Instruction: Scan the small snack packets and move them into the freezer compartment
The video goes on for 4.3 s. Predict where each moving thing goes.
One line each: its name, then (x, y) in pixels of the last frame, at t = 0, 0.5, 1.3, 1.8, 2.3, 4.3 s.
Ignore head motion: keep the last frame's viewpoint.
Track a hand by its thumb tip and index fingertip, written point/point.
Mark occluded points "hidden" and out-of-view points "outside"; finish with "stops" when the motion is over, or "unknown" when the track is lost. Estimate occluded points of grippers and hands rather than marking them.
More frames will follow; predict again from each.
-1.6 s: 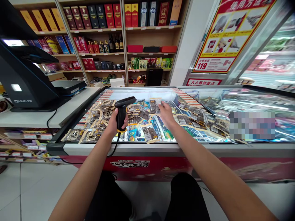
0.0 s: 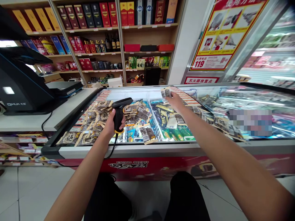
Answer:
black handheld barcode scanner: (120, 110) (126, 115) (121, 112) stops
brown snack packet with beige edges: (166, 93) (153, 103) (151, 104) (150, 107) hidden hidden
left hand: (116, 108)/(125, 114) (122, 112)/(129, 119) (117, 108)/(126, 114) (117, 107)/(125, 114) (119, 109)/(127, 114) (119, 110)/(127, 117)
right hand: (164, 98)/(164, 95) (159, 95)/(145, 100) (151, 102)/(150, 101) (153, 107)/(151, 105) (164, 109)/(167, 107) unknown

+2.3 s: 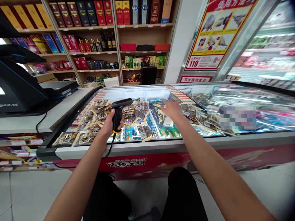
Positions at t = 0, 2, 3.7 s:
black handheld barcode scanner: (119, 110) (120, 111) (124, 114)
left hand: (116, 107)/(124, 113) (116, 108)/(124, 115) (121, 111)/(128, 119)

